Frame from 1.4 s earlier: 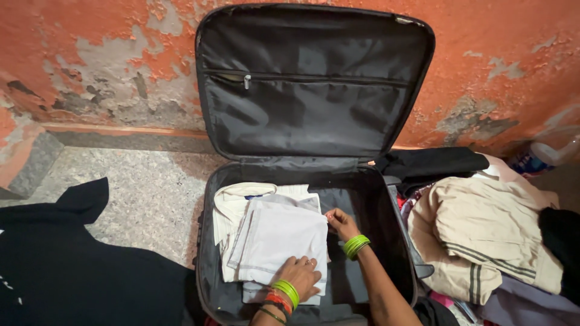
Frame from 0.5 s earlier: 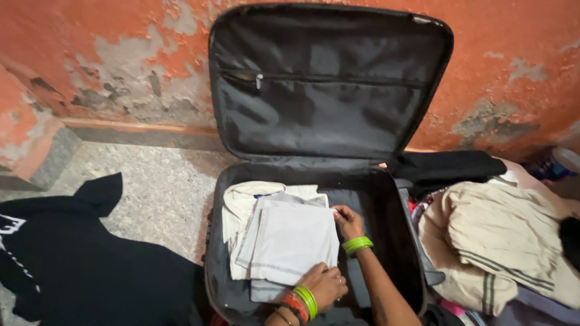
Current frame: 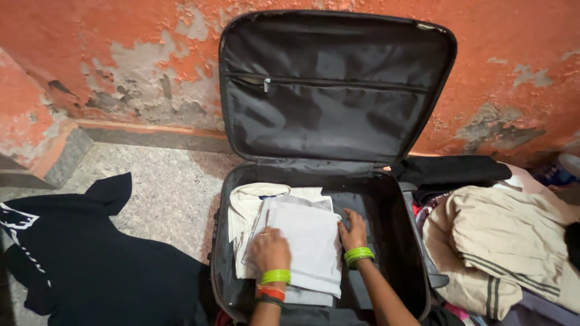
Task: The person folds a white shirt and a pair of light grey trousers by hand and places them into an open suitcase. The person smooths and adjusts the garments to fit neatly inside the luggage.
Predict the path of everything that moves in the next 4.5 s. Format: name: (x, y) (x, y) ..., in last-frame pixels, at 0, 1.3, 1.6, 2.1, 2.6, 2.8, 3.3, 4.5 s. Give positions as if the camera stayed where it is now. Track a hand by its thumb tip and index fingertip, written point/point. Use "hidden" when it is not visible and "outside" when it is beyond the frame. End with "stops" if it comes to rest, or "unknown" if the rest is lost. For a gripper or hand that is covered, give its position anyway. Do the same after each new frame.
left hand: (286, 240)/(279, 236) (331, 284)/(336, 280) (328, 286)/(334, 283) (325, 288)/(331, 282) (330, 293)/(328, 287) (326, 266)/(317, 265) (278, 244)/(261, 236) (272, 248)/(251, 244)
right hand: (338, 223)/(344, 210) (342, 221)/(344, 211) (337, 212)/(335, 212) (335, 215)/(332, 214) (337, 208)/(338, 205) (340, 220)/(341, 217) (333, 262)/(340, 261) (327, 248)/(330, 242)

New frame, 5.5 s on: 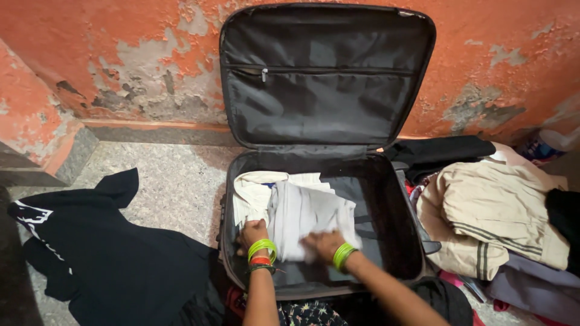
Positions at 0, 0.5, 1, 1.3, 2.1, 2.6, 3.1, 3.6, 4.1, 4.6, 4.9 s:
left hand: (264, 220)/(260, 224) (293, 232)/(284, 231) (281, 220)/(277, 223) (287, 223)/(278, 227) (285, 243)/(279, 246) (286, 227)/(285, 234) (277, 251)/(276, 241) (274, 238)/(276, 239) (266, 233)/(269, 232) (290, 194)/(284, 193) (286, 190)/(281, 193)
right hand: (315, 245)/(302, 231) (340, 227)/(343, 224) (354, 228)/(357, 227) (352, 226)/(359, 225) (343, 247)/(346, 230) (341, 262)/(340, 251) (345, 251)/(343, 244) (346, 253)/(348, 244) (357, 227)/(358, 224) (346, 212)/(350, 210) (349, 213)/(350, 213)

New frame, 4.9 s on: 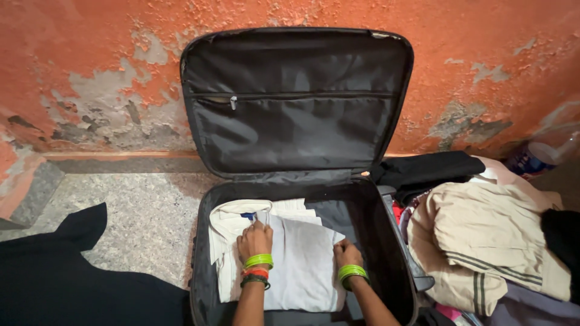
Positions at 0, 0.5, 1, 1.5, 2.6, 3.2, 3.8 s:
folded light grey trousers: (299, 262) (299, 263) (299, 262) (300, 260) (300, 261) (326, 286) (326, 279)
left hand: (267, 226)/(262, 229) (259, 234)/(255, 237) (269, 266)/(250, 263) (272, 267)/(253, 261) (271, 262)/(256, 257) (303, 301)/(288, 295) (310, 306)/(288, 293)
right hand: (336, 245)/(338, 245) (342, 249)/(341, 244) (333, 250)/(350, 250) (329, 266)/(352, 258) (328, 259)/(331, 250) (358, 281)/(370, 274) (360, 270)/(370, 266)

